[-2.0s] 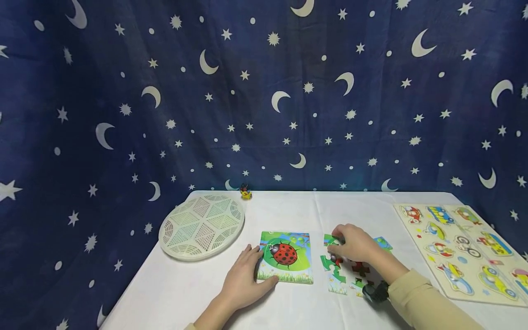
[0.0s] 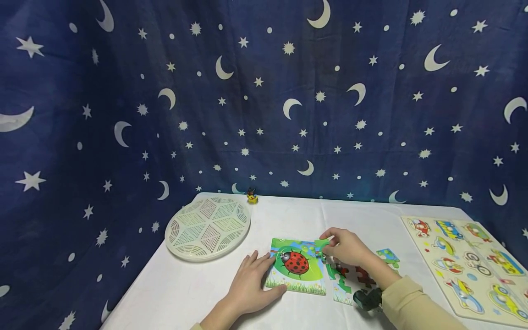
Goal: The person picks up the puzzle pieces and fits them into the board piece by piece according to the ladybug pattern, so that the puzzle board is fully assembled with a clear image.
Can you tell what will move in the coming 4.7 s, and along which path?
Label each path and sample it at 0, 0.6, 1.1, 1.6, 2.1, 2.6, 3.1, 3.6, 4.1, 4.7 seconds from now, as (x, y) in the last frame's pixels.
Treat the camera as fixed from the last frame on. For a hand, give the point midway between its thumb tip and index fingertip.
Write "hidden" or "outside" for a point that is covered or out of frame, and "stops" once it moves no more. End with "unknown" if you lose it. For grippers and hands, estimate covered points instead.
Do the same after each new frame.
green and blue corner jigsaw piece: (323, 246) (312, 247) (300, 247) (288, 246) (283, 244) stops
right hand: (324, 247) (314, 248) (303, 248) (293, 249) (289, 248) (286, 246) (286, 249) (289, 248) (307, 247) (328, 249)

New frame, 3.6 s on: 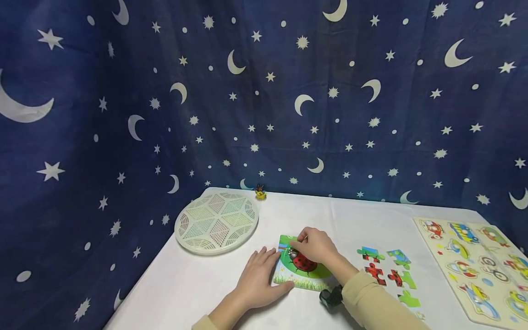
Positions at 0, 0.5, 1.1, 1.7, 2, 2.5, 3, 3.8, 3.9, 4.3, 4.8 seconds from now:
blue and green edge jigsaw piece: (369, 253) (369, 253) hidden hidden hidden (369, 251) (369, 252) (369, 249) (367, 247) (360, 247) (349, 246)
right hand: (297, 245) (315, 246) (337, 248) (348, 250) (358, 249) (369, 254) (374, 256) (377, 252) (375, 250) (367, 248) (356, 246)

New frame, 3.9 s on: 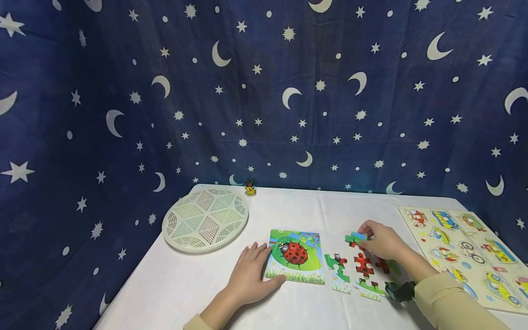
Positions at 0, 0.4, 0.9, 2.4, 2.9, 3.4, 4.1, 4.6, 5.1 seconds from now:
blue and green edge jigsaw piece: (356, 238) (349, 239) (338, 238) (306, 238) (300, 237) (296, 238) stops
right hand: (363, 241) (355, 239) (345, 238) (312, 241) (307, 241) (301, 240) stops

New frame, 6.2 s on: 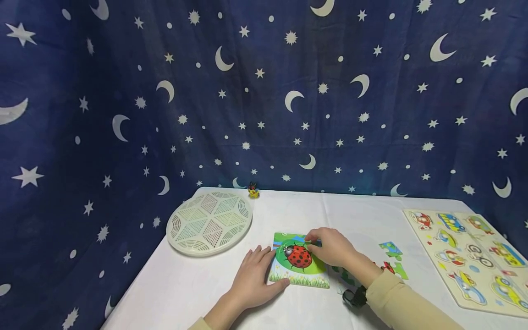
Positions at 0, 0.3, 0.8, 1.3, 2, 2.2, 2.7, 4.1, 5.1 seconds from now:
right hand: (308, 247) (315, 247) (328, 247) (338, 248) (354, 248) (358, 248) (369, 248) (395, 251) (392, 250)

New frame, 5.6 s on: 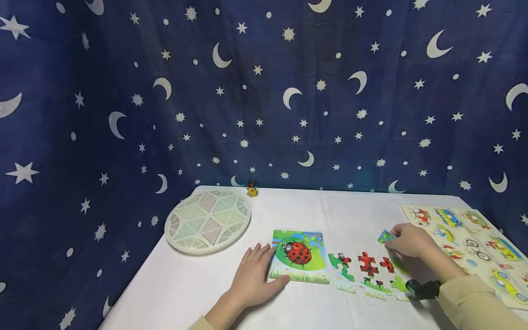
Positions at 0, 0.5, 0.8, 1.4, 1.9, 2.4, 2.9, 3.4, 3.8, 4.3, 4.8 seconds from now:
blue leafy corner jigsaw piece: (378, 237) (370, 235) (359, 235) (337, 235) (327, 236) (321, 238) (316, 239) stops

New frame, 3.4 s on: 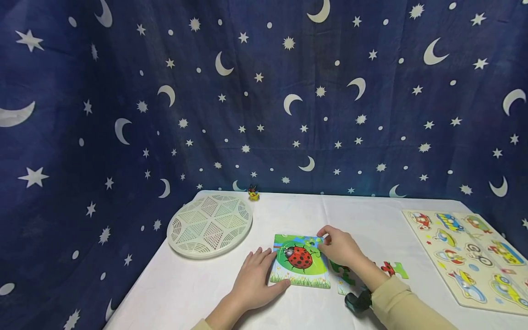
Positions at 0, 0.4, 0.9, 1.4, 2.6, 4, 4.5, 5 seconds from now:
green ladybug-head jigsaw piece: (338, 267) (338, 267) (338, 267) (338, 267) (338, 267) (343, 258) (327, 249) (307, 250)
right hand: (321, 244) (318, 245) (318, 247) (318, 247) (338, 259) (349, 262) (331, 252) (312, 253)

